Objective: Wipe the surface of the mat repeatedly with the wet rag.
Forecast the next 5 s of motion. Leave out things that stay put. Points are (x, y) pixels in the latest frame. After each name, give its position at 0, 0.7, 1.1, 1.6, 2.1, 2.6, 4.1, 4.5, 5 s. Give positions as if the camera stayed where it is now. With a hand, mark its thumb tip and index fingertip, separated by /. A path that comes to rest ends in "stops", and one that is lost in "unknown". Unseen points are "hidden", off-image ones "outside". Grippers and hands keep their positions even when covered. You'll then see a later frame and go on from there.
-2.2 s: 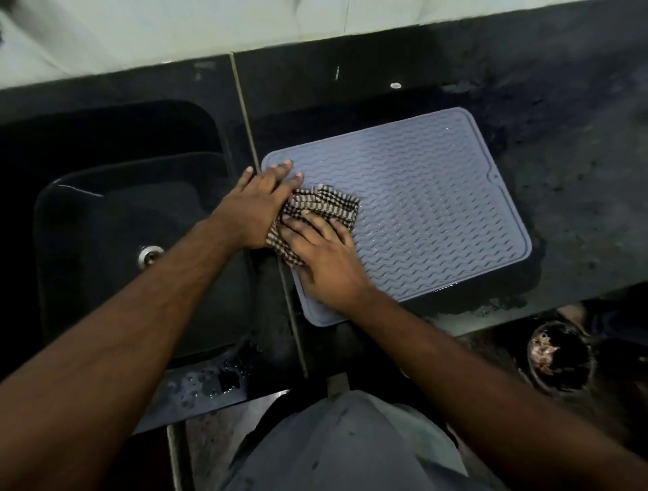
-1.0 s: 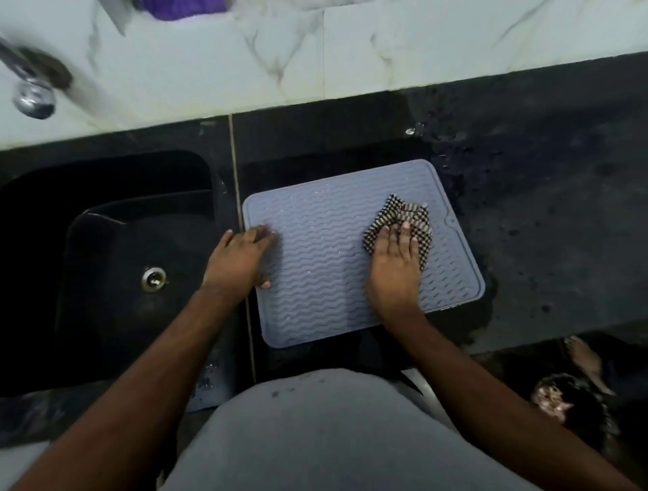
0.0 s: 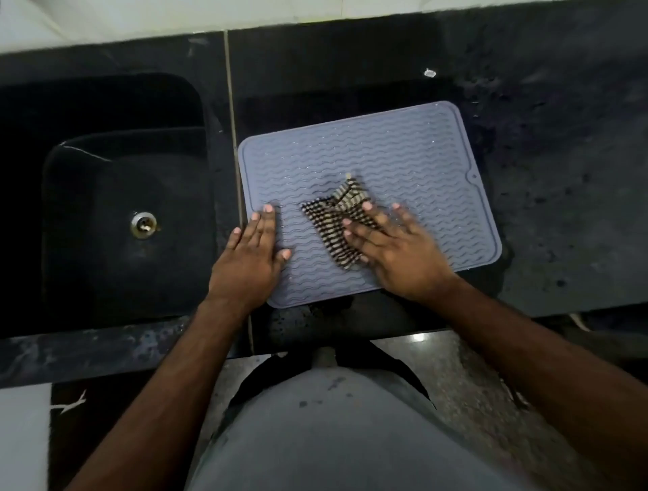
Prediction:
black-and-white checkered rag: (342, 223) (425, 194) (349, 222) (299, 272) (299, 281) (347, 247) (299, 259) (360, 228) (470, 153)
left hand: (285, 247)/(267, 207) (307, 274)/(268, 204) (308, 276)/(268, 204) (296, 242)/(290, 247) (297, 201)/(322, 237) (359, 216)/(362, 221) (296, 288)/(274, 216) (305, 294)/(280, 215) (305, 293)/(280, 215)
right hand: (365, 253)/(351, 228) (403, 223)/(410, 206) (319, 247)/(326, 229) (315, 205)/(312, 206) (295, 276)/(310, 223) (326, 271)/(376, 205) (301, 247)/(302, 243) (366, 222)/(374, 206) (472, 183)/(487, 168)

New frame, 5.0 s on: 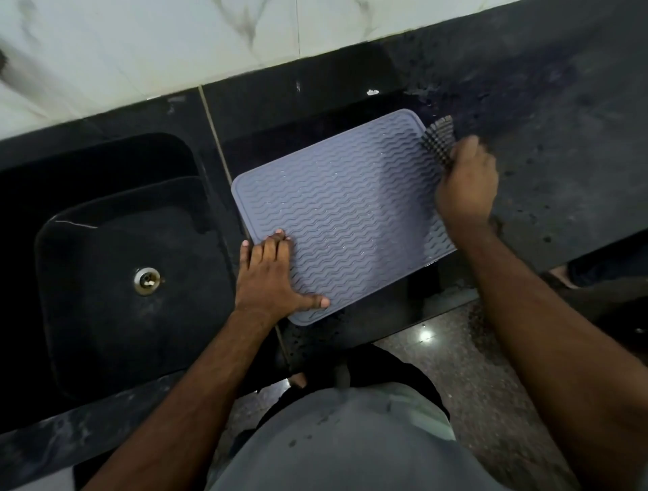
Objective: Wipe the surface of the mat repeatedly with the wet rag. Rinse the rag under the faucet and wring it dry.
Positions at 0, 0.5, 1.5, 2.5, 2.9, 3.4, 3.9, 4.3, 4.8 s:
black-and-white checkered rag: (442, 145) (335, 216) outside outside outside outside outside outside outside
left hand: (330, 301)/(287, 236) (332, 303)/(286, 236) outside outside outside outside outside outside outside
right hand: (451, 170)/(461, 154) (331, 236)/(330, 213) outside outside outside outside outside outside outside

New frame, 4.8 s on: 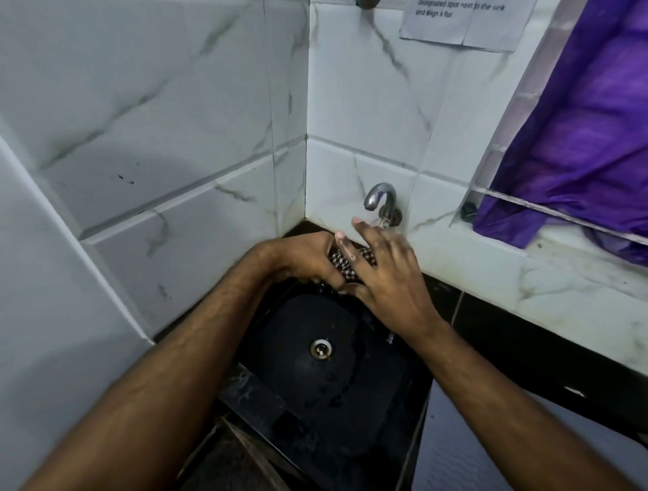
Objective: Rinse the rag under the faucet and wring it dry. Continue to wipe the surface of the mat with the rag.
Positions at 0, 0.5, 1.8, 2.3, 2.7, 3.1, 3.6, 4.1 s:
black-and-white checkered rag: (347, 262) (342, 266) (499, 417) (581, 477) outside outside (499, 481) outside
left hand: (343, 287)/(349, 274) (334, 251)/(357, 219) (484, 375)/(484, 360) (559, 410)/(573, 392) (498, 429)/(490, 405) (465, 480)/(465, 401) (460, 470)/(462, 402) (461, 486)/(463, 403)
right hand: (346, 286)/(345, 231) (337, 271)/(345, 266) (509, 415)/(527, 414) (643, 466)/(542, 422) outside outside (459, 465)/(491, 444) outside

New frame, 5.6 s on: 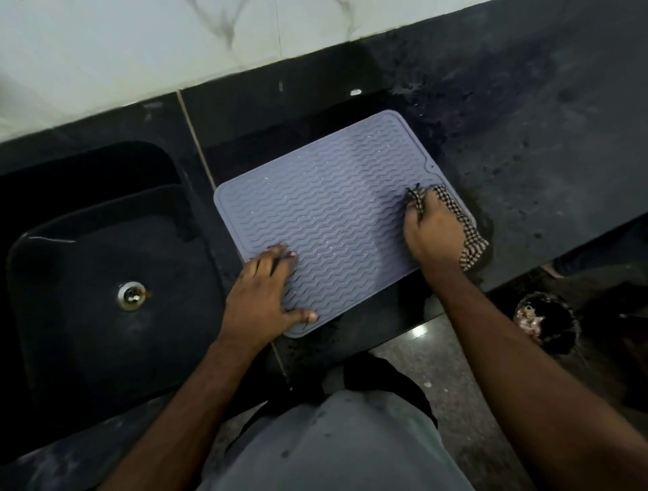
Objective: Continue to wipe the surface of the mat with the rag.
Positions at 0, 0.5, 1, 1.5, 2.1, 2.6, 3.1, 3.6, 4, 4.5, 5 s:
black-and-white checkered rag: (449, 225) (329, 279) (292, 239) (311, 268) (308, 264) (385, 233) (385, 220) (340, 272) (422, 224) (419, 193) (305, 242)
left hand: (320, 314)/(293, 254) (304, 308)/(286, 254) (283, 323)/(253, 249) (282, 320)/(250, 247) (284, 319)/(252, 247) (276, 326)/(249, 247) (273, 300)/(254, 245) (268, 292)/(255, 242) (270, 302)/(255, 244) (311, 303)/(252, 245) (314, 297)/(255, 244)
right hand: (407, 207)/(420, 206) (292, 276)/(303, 274) (283, 238)/(280, 216) (323, 299)/(296, 289) (297, 301)/(267, 283) (388, 257)/(376, 252) (406, 239)/(378, 199) (347, 309)/(326, 316) (447, 243)/(420, 255) (413, 201)/(410, 187) (309, 238)/(301, 232)

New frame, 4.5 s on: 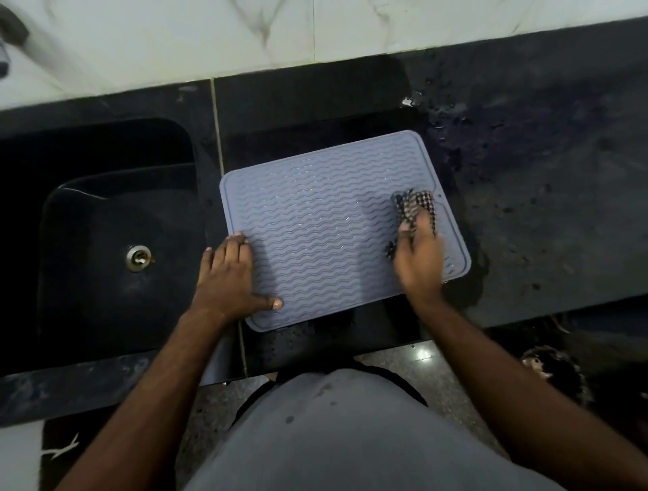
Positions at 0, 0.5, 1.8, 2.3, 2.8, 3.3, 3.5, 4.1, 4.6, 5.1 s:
black-and-white checkered rag: (413, 218) (287, 243) (252, 224) (403, 179) (290, 235) (367, 210) (351, 237) (267, 251) (438, 209) (328, 237)
left hand: (285, 302)/(242, 236) (285, 297)/(245, 235) (263, 285)/(218, 215) (270, 271)/(236, 203) (267, 267)/(234, 203) (261, 297)/(233, 222) (260, 299)/(235, 226) (248, 283)/(237, 205) (295, 279)/(278, 207) (298, 274)/(277, 208)
right hand: (405, 225)/(408, 210) (290, 240)/(285, 233) (263, 216)/(256, 215) (410, 174)/(413, 164) (263, 258)/(264, 241) (373, 198)/(374, 193) (325, 252)/(334, 235) (289, 231)/(276, 231) (418, 209)/(423, 198) (312, 234)/(313, 232)

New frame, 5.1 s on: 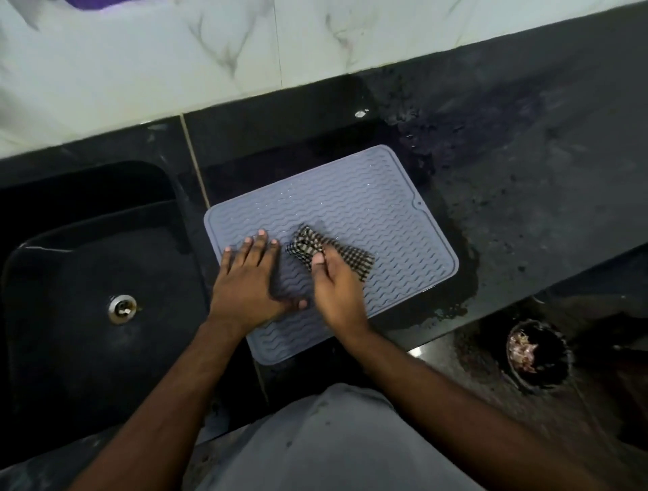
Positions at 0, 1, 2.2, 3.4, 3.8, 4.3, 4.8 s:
black-and-white checkered rag: (330, 255) (318, 213) (246, 231) (275, 199) (235, 220) (316, 165) (352, 179)
left hand: (308, 297)/(273, 235) (271, 280)/(235, 232) (239, 282)/(205, 234) (254, 266)/(197, 207) (244, 271)/(178, 222) (257, 248)/(196, 201) (253, 282)/(189, 230)
right hand: (316, 255)/(314, 253) (283, 225)/(279, 213) (222, 242)/(221, 231) (237, 204)/(240, 200) (200, 226)/(203, 221) (332, 140)/(317, 136) (320, 183)/(317, 177)

